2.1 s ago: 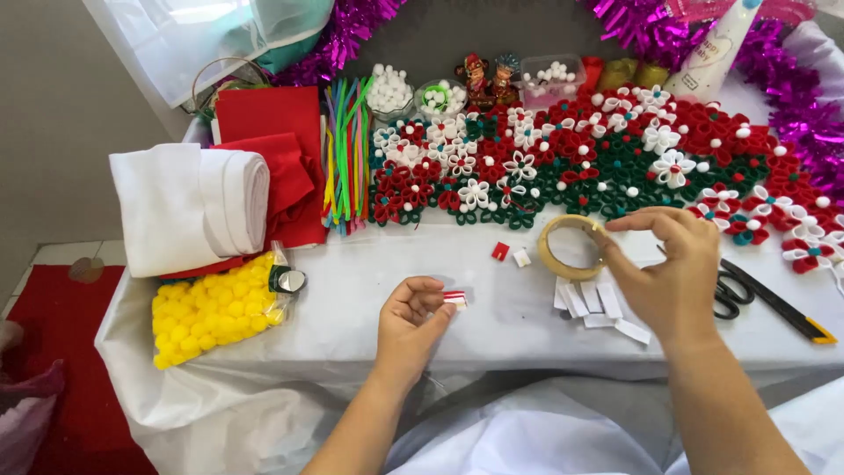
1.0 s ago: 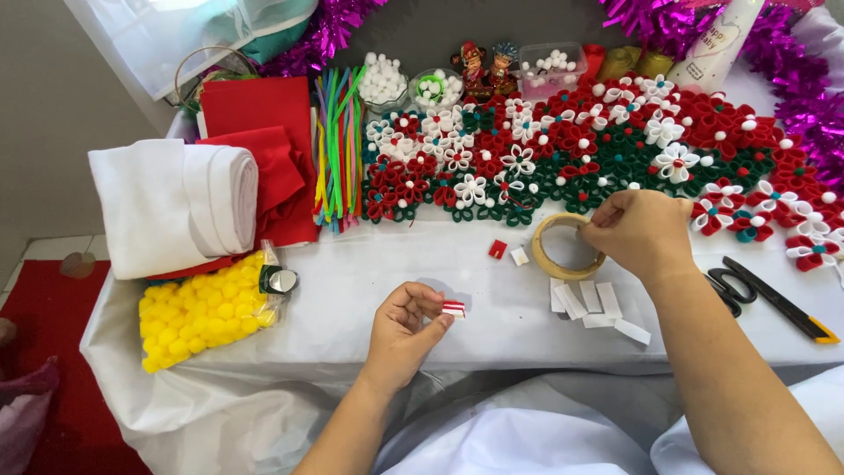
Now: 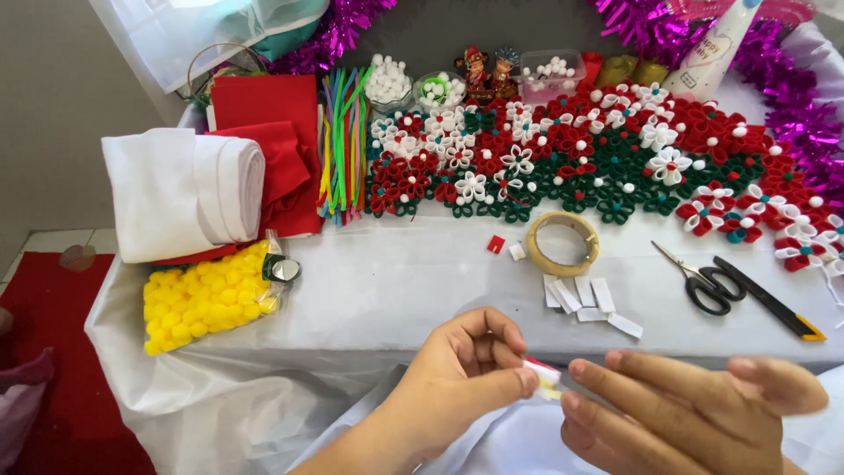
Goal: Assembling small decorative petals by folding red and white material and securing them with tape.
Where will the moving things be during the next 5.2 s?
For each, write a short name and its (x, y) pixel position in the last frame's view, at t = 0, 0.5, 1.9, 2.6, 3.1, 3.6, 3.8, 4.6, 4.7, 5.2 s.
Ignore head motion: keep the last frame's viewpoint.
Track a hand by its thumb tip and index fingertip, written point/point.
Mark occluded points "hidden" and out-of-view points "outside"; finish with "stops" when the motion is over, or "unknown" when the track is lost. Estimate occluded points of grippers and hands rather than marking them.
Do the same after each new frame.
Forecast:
red and white striped petal bundle: (542, 377) (555, 389) (564, 396) (567, 394) (567, 392) (573, 396) (577, 399) (583, 403) (583, 404) (578, 395)
small piece of tape: (550, 391) (561, 399) (571, 411) (575, 407) (574, 407) (581, 412) (584, 415) (590, 421) (590, 421) (591, 409)
left hand: (534, 376)/(517, 352) (548, 389)/(527, 367) (555, 401)/(528, 373) (558, 396)/(530, 369) (560, 396)/(531, 369) (566, 403)/(538, 373) (571, 409)/(542, 375) (579, 415)/(549, 378) (582, 417)/(549, 379) (573, 402)/(540, 372)
right hand: (591, 411)/(581, 397) (605, 441)/(588, 420) (595, 430)/(590, 420) (612, 435)/(612, 419) (604, 435)/(592, 414) (603, 415)/(589, 413) (608, 408)/(600, 420) (615, 419)/(608, 431) (605, 414)/(615, 436) (616, 437)/(627, 442)

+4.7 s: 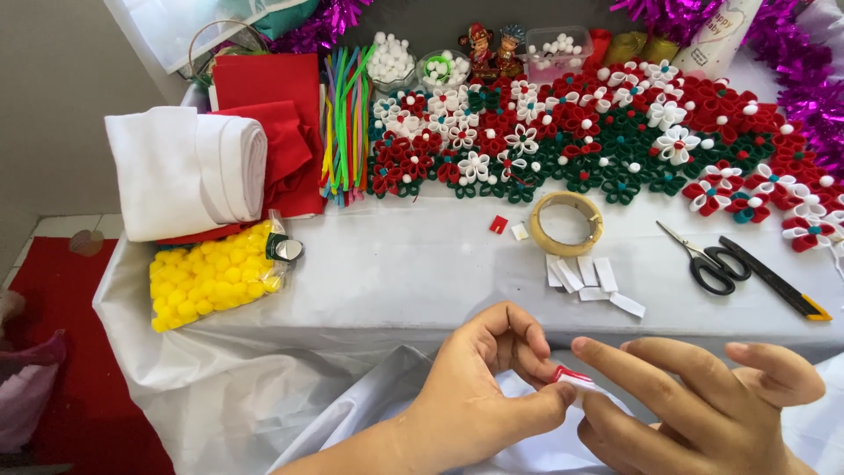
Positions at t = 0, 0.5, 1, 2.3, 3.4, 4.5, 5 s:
red and white striped petal bundle: (574, 380) (570, 372) (560, 364) (455, 326) (525, 357) (516, 363) (515, 341)
folded red petal: (498, 224) (498, 224) (498, 224) (495, 225) (552, 358) (552, 366) (550, 344)
small piece of tape: (580, 396) (581, 385) (575, 378) (475, 334) (546, 369) hidden hidden
left hand: (573, 392)/(542, 356) (564, 378)/(533, 349) (552, 381)/(514, 349) (468, 337)/(457, 319) (532, 371)/(522, 351) (528, 370)/(517, 356) (515, 352)/(515, 328)
right hand: (595, 389)/(605, 411) (604, 410)/(616, 416) (568, 385)/(582, 360) (498, 230)/(501, 225) (562, 369)/(563, 358) (553, 379)/(574, 360) (557, 359)/(575, 344)

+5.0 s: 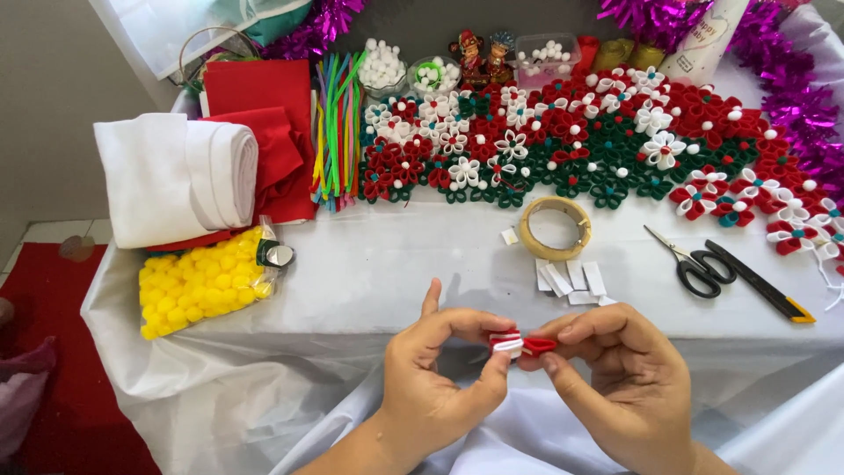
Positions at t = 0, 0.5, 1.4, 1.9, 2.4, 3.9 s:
red and white striped petal bundle: (505, 343) (526, 353) (526, 363) (503, 330) (496, 327) (563, 431)
folded red petal: (538, 346) (534, 365) (527, 371) (506, 341) (500, 339) (560, 441)
left hand: (505, 354)/(505, 330) (525, 384)/(521, 361) (515, 367)/(508, 347) (497, 339)/(483, 322) (491, 337)/(476, 320) (560, 426)/(569, 395)
right hand: (547, 361)/(564, 345) (548, 375)/(573, 371) (536, 375)/(538, 356) (581, 224)/(597, 206) (582, 222)/(580, 203) (593, 442)/(582, 443)

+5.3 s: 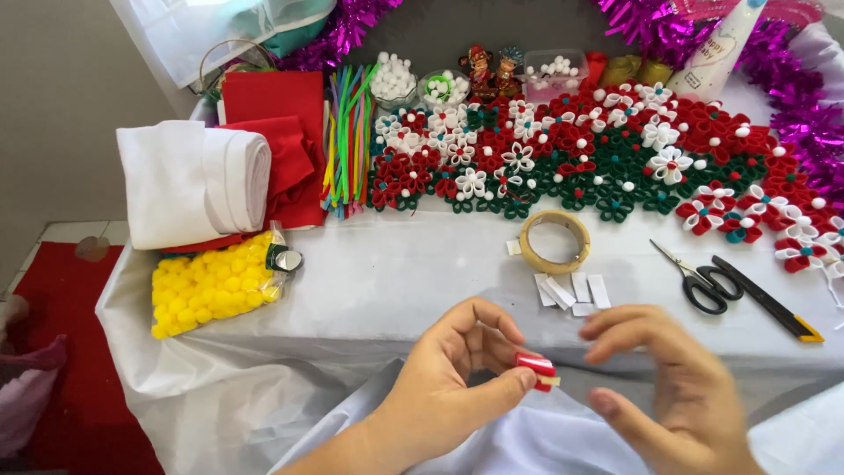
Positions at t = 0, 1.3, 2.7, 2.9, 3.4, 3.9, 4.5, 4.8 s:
red and white striped petal bundle: (535, 369) (472, 323) (499, 345) (500, 350) (498, 352) (498, 350) (521, 348) (534, 361)
folded red petal: (539, 384) (477, 332) (500, 350) (495, 353) (496, 356) (498, 358) (526, 354) (538, 366)
folded white petal: (513, 247) hidden (533, 345) (536, 351) (534, 355) (536, 356) (533, 370) (536, 372)
small piece of tape: (549, 380) (486, 331) (515, 355) (519, 358) (520, 364) (520, 363) hidden hidden
left hand: (533, 374)/(518, 343) (479, 332)/(461, 321) (504, 357)/(485, 343) (509, 360)/(490, 344) (513, 363)/(486, 347) (507, 371)/(488, 344) (518, 374)/(509, 366) (542, 397)/(518, 377)
right hand: (596, 389)/(591, 363) (526, 242)/(499, 231) (535, 356)/(572, 336) (538, 364)/(574, 341) (535, 366)/(569, 340) (538, 370)/(564, 316) (547, 359)/(564, 342) (561, 371)/(566, 355)

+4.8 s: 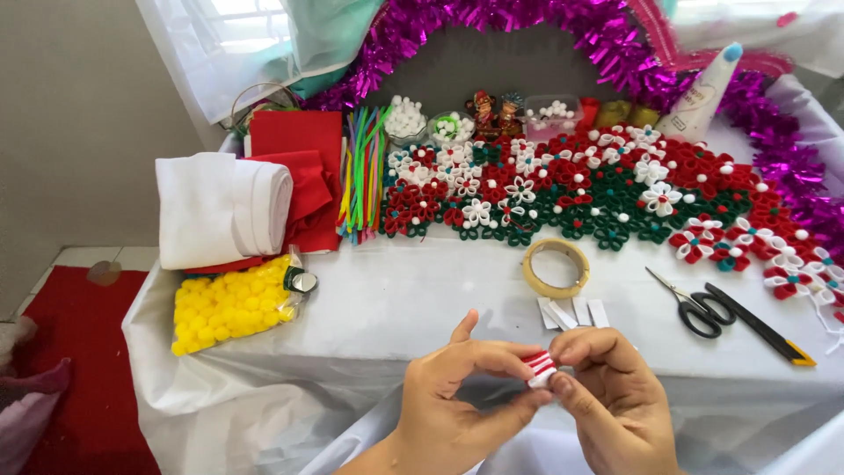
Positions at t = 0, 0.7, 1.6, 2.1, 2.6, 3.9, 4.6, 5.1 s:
red and white striped petal bundle: (538, 368) (544, 390) (546, 396) (558, 404) (538, 410) (546, 328) (550, 347) (555, 367)
folded red petal: (542, 372) (544, 396) (539, 399) (547, 404) (531, 410) (541, 328) (543, 347) (545, 368)
folded white petal: (541, 380) (543, 403) (532, 397) (540, 400) (526, 407) (535, 326) (537, 343) (540, 365)
left hand: (546, 398)/(525, 378) (534, 399)/(499, 323) (525, 391)/(514, 332) (535, 401)/(537, 344) (524, 412)/(527, 357) (531, 321)/(531, 284) (536, 344)/(532, 311) (542, 369)/(534, 341)
right hand: (563, 379)/(568, 364) (550, 398)/(559, 386) (564, 407)/(554, 371) (571, 417)/(566, 391) (548, 422)/(548, 408) (562, 341)/(555, 320) (564, 355)/(560, 340) (574, 375)/(572, 359)

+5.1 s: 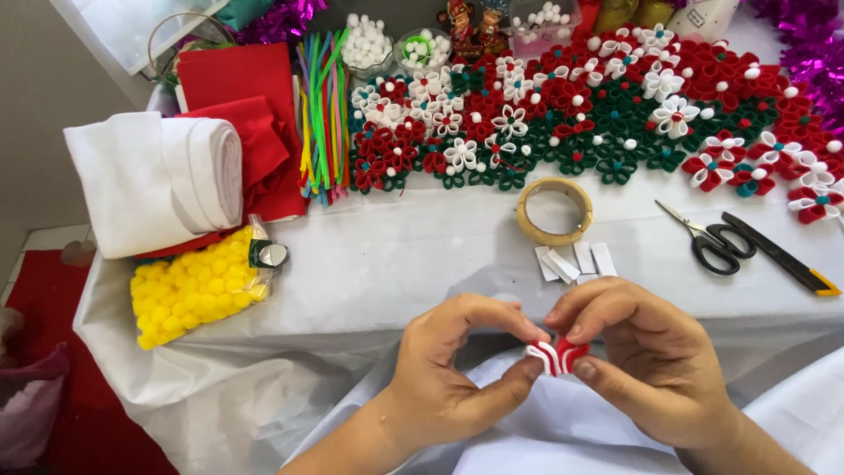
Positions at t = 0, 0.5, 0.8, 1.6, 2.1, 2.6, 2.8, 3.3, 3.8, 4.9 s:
red and white striped petal bundle: (557, 356) (547, 366) (548, 374) (539, 375) (519, 363) (514, 353) (513, 351) (519, 344) (519, 353) (525, 351)
folded white petal: (538, 355) (530, 367) (535, 376) (526, 377) (502, 367) (500, 357) (499, 355) (506, 350) (519, 355) (512, 359)
small piece of tape: hidden hidden hidden hidden (589, 219) (587, 223) (589, 222) (552, 350) (533, 348) (530, 351)
left hand: (540, 363)/(530, 331) (552, 388)/(542, 352) (556, 388)/(557, 364) (550, 393)/(548, 360) (529, 382)/(518, 344) (523, 372)/(514, 335) (523, 371)/(514, 334) (529, 358)/(520, 330) (535, 356)/(533, 337) (532, 361)/(527, 338)
right hand: (578, 362)/(575, 343) (575, 368)/(577, 347) (577, 376)/(585, 359) (565, 373)/(583, 362) (616, 244)/(623, 235) (593, 217)/(594, 239) (594, 217)/(602, 231) (564, 350)/(562, 357) (543, 348)/(556, 354) (572, 330)/(592, 315)

